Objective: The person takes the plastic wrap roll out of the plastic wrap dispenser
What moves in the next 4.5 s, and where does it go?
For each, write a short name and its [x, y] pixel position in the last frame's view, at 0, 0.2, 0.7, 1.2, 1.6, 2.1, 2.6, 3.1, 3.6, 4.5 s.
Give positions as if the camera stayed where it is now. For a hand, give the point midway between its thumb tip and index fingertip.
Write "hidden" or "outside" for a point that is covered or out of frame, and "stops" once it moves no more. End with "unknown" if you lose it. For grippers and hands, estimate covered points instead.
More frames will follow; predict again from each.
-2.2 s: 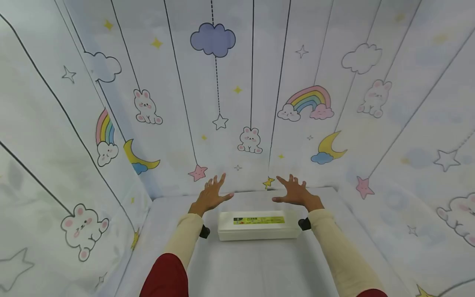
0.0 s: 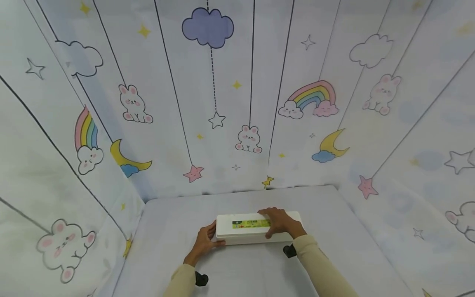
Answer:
white dispenser lid with yellow-green label: [259, 224] [259, 223] [259, 219] [273, 214] [284, 212] [296, 213] [305, 213] [314, 213] [324, 216] [335, 223]
right hand: [263, 227] [264, 226] [264, 222] [277, 217] [289, 216] [301, 216] [309, 217] [317, 217] [326, 219] [338, 226]

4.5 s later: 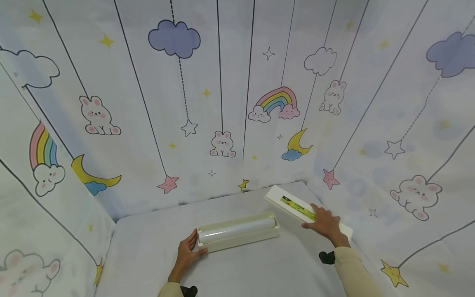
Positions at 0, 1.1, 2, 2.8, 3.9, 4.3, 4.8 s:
white dispenser lid with yellow-green label: [307, 214] [314, 222] [315, 231] [314, 235] [312, 238] stops
right hand: [309, 217] [316, 226] [317, 235] [315, 240] [314, 242] [311, 237] [288, 210]

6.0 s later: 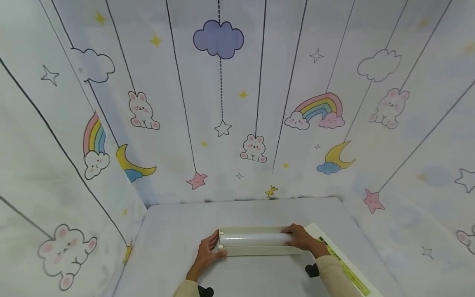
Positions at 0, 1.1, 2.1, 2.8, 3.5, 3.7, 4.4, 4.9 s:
plastic wrap roll: [258, 239] [262, 233] [264, 214] [263, 209] [262, 205] [262, 205] [262, 206] [259, 209]
right hand: [285, 240] [289, 235] [289, 218] [287, 213] [286, 208] [286, 208] [285, 208] [282, 211]

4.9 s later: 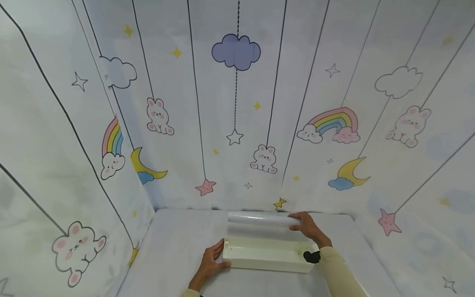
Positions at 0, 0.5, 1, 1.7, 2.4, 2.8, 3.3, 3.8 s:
plastic wrap roll: [267, 219] [267, 222] [266, 224] [267, 227] [264, 229] stops
right hand: [291, 224] [291, 226] [290, 228] [290, 230] [288, 231] stops

